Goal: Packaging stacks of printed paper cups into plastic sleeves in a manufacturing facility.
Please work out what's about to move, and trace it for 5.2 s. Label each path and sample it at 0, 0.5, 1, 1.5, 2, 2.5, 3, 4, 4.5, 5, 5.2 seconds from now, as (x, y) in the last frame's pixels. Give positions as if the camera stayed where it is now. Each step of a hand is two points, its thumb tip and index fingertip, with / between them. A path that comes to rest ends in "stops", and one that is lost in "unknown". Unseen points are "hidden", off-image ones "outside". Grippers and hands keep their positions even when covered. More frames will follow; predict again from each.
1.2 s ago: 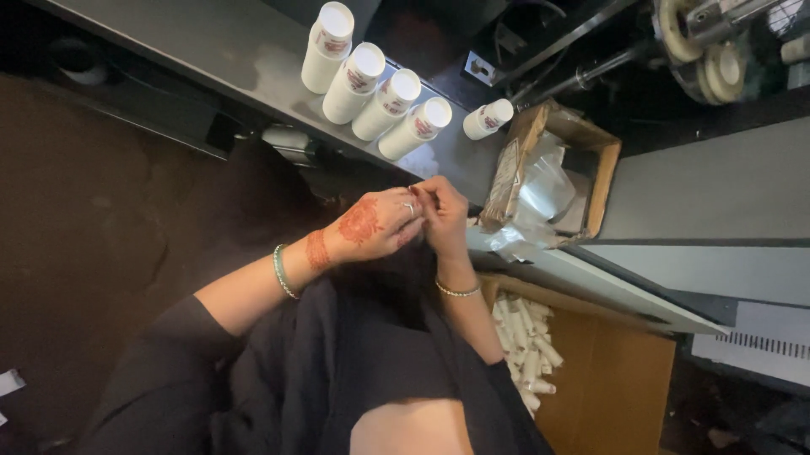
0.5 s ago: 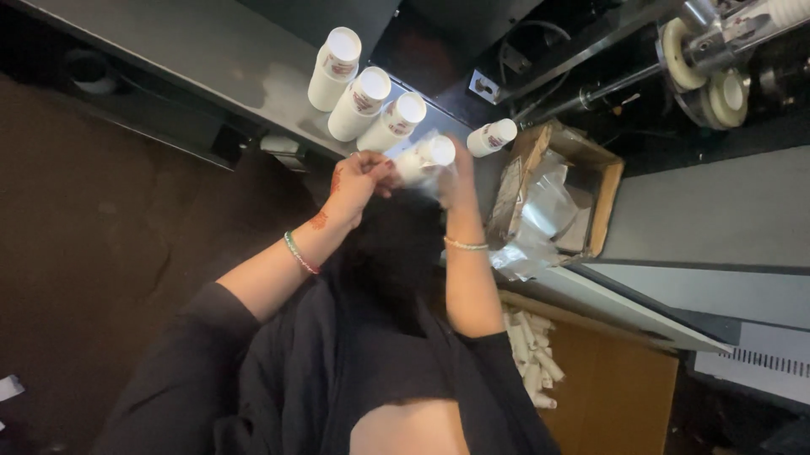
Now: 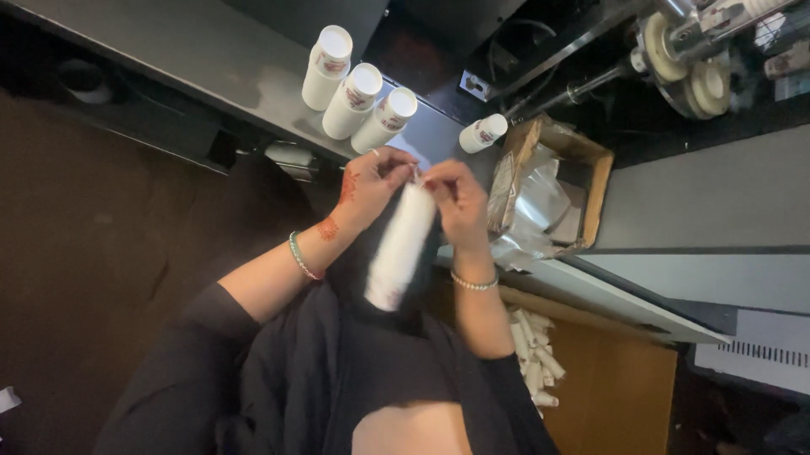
stack of printed paper cups: (401, 246) (417, 292) (542, 328) hidden hidden hidden hidden hidden hidden hidden hidden
clear plastic sleeve: (402, 240) (421, 281) (542, 327) hidden hidden hidden hidden hidden hidden hidden hidden
long stack of printed paper cups: hidden hidden hidden hidden hidden hidden hidden outside outside outside (737, 143)
left hand: (408, 171)/(412, 164) (440, 270)/(440, 241) (430, 182)/(435, 176) (411, 184)/(431, 158) (411, 180)/(430, 155) (408, 181)/(429, 156) (412, 184)/(432, 158) (418, 192)/(438, 160) (409, 206)/(435, 164) (429, 218)/(445, 161) (413, 165)/(423, 62)
right hand: (427, 184)/(427, 182) (464, 231)/(467, 223) (555, 322)/(561, 314) outside outside outside outside/(472, 447) outside unknown

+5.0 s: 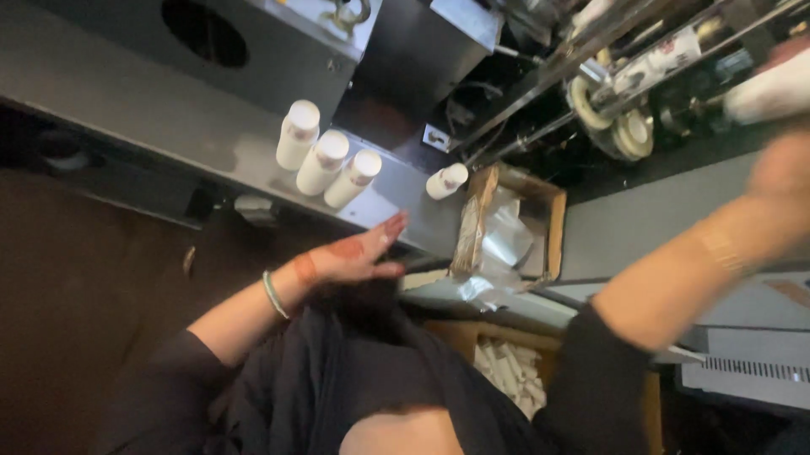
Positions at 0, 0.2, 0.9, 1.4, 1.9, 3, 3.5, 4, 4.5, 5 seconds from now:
long stack of printed paper cups: (772, 91) (642, 195) (432, 200) (427, 197) (427, 180) (387, 197) (385, 195) (379, 201) stops
short stack of printed paper cups: hidden hidden hidden hidden hidden hidden hidden (401, 178) (435, 169) (431, 173)
left hand: (394, 269)/(405, 215) (365, 231)/(370, 139) (361, 251)/(352, 220) (359, 228)/(354, 216) (373, 207)/(364, 222) (349, 221)/(344, 226) (371, 209)/(360, 221) (368, 212)/(363, 225) (373, 258)/(359, 268) (353, 294)/(356, 292)
right hand: (718, 132)/(727, 101) (549, 214)/(557, 187) (507, 218)/(512, 177) (392, 220)/(411, 180) (388, 205)/(414, 165) (364, 219)/(377, 203) (390, 207)/(402, 181) (402, 192)/(420, 169) (436, 185)/(446, 169) (479, 171)/(479, 145)

